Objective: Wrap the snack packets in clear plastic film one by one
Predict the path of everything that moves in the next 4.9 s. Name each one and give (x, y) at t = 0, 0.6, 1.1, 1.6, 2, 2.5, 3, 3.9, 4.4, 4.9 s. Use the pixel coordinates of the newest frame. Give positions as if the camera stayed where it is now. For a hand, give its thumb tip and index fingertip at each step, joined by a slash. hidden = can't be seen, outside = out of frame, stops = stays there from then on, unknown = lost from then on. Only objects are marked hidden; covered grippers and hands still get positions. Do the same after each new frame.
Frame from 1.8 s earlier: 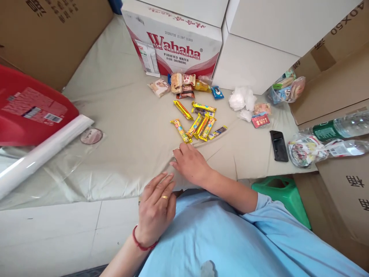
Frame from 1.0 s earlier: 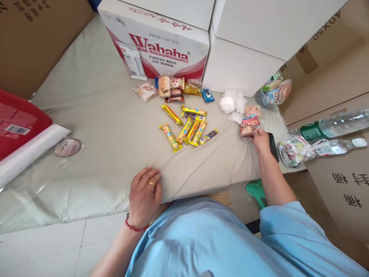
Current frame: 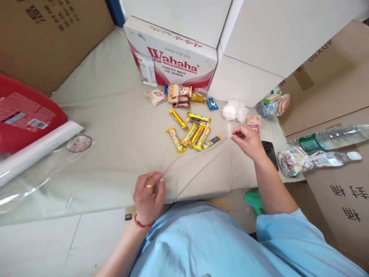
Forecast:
clear plastic film sheet: (230, 130) (177, 170) (193, 159) (187, 162) (193, 164) (187, 175) (187, 167) (177, 157) (190, 176) (201, 185)
left hand: (163, 179)/(166, 176) (169, 176)/(166, 177) (169, 172)/(173, 177) (177, 170)/(173, 171) (184, 177)/(180, 180) (183, 162)/(181, 166) (170, 161)/(178, 168) (171, 174)/(174, 161) unknown
right hand: (231, 135)/(230, 135) (193, 163)/(197, 161) (201, 165)/(201, 165) (200, 169)/(200, 168) (198, 157)/(199, 156) (194, 167)/(194, 166) (205, 163)/(206, 162) (180, 161)/(183, 156) (205, 168)/(207, 168) (218, 166)/(217, 165)

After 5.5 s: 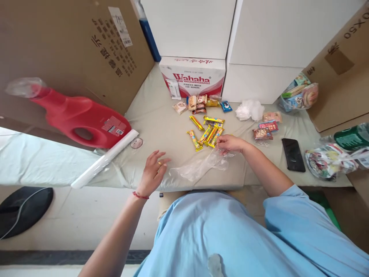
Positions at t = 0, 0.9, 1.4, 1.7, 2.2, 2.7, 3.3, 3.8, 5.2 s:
clear plastic film sheet: (199, 167) (203, 160) (198, 161) (195, 161) (179, 161) (178, 160) (186, 160) stops
brown snack packet: (199, 111) (199, 111) (199, 111) (199, 111) (199, 111) (199, 111) (199, 111) (201, 111) (185, 149)
left hand: (168, 167)/(172, 161) (189, 151)/(186, 165) (175, 142)/(178, 151) (179, 145)/(171, 140) (174, 142)/(171, 137) (173, 150)/(178, 150) (180, 164)/(179, 151) (182, 164)/(180, 151) (178, 170)/(176, 155)
right hand: (214, 150)/(218, 147) (212, 150)/(207, 146) (219, 170)/(215, 171) (215, 166)/(210, 164) (185, 176)/(179, 175) (185, 171)/(176, 167) (222, 113)/(221, 109) (205, 111)/(204, 111) (190, 154)/(184, 144)

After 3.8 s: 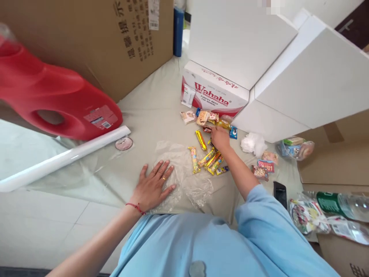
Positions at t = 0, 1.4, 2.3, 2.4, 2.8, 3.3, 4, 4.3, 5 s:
clear plastic film sheet: (183, 175) (183, 175) (183, 175) (183, 175) (183, 175) (183, 175) (183, 175) (176, 187) (168, 163)
brown snack packet: (208, 129) (183, 169) (180, 169) (180, 169) (180, 169) hidden hidden hidden hidden
blue snack packet: (198, 112) (198, 112) (198, 112) (200, 113) (199, 114) (177, 170) (181, 177) stops
orange cracker packet: (202, 118) (202, 118) (209, 124) (209, 130) stops
left hand: (173, 184)/(175, 167) (166, 192)/(170, 173) (163, 188)/(167, 171) stops
right hand: (214, 132)/(212, 130) (187, 178)/(183, 164) (208, 122)/(209, 124) (205, 117)/(205, 116) (198, 118)/(203, 113) (179, 176)/(179, 165) (192, 193)/(187, 177) (201, 204)/(196, 202) (197, 152)/(195, 147)

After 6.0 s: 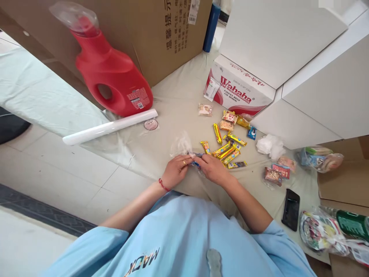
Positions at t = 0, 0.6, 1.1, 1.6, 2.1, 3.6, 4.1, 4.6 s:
clear plastic film sheet: (186, 151) (197, 159) (199, 165) (194, 158) (197, 165) (190, 154) (197, 165) (196, 162)
blue snack packet: (196, 161) (199, 159) (197, 156) (191, 152) stops
left hand: (187, 164)/(197, 161) (196, 156)/(198, 154) (197, 156)/(197, 157) (192, 153)/(189, 144) (194, 152)/(188, 142) (187, 147)/(185, 147) (195, 166)/(197, 155) (193, 167)/(198, 161)
right hand: (199, 166)/(192, 159) (205, 150)/(200, 150) (204, 150)/(200, 148) (196, 166)/(190, 155) (202, 156)/(197, 148) (193, 171)/(185, 163) (209, 169)/(205, 164) (202, 159)/(203, 160)

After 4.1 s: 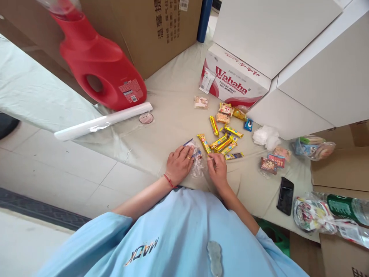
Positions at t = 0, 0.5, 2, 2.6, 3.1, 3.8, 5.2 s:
clear plastic film sheet: (195, 158) (194, 155) (234, 159) (259, 152) stops
brown snack packet: hidden hidden (233, 161) (259, 152) stops
blue snack packet: (190, 147) (189, 148) (240, 158) hidden hidden hidden hidden
clear plastic film sheet: (270, 137) (270, 137) (270, 137) (270, 137) (267, 132) (282, 138) (233, 153)
left hand: (192, 159)/(194, 148) (191, 160)/(196, 154) (200, 172)/(211, 165) (180, 163)/(185, 159) (179, 162)/(184, 160) (178, 163)/(179, 162) (223, 146)/(217, 147)
right hand: (207, 161)/(203, 157) (199, 152)/(200, 153) (242, 160)/(241, 153) (270, 150)/(267, 150) (274, 126)/(269, 124) (284, 140)/(285, 144) (249, 161)/(248, 162)

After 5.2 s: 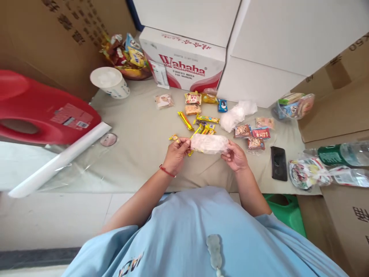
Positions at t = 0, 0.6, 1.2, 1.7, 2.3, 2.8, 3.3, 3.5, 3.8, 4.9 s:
clear plastic film sheet: (209, 143) (210, 157) (203, 157) (198, 157) (188, 156) (170, 158) (153, 174) (154, 179) (182, 165) (176, 170)
left hand: (192, 141)/(189, 143) (211, 167)/(208, 157) (186, 151)/(182, 153) (178, 150)/(175, 152) (154, 153)/(150, 155) (156, 168)/(148, 161) (138, 186)/(135, 174) (142, 169)/(131, 160) (168, 162)/(168, 166) (157, 172)/(163, 169)
right hand: (226, 146)/(227, 147) (220, 149)/(220, 149) (212, 154)/(214, 154) (211, 153)/(211, 153) (223, 155)/(220, 154) (198, 146)/(196, 158) (168, 162)/(164, 165) (169, 165)/(166, 170) (205, 174)/(204, 176) (194, 152)/(196, 155)

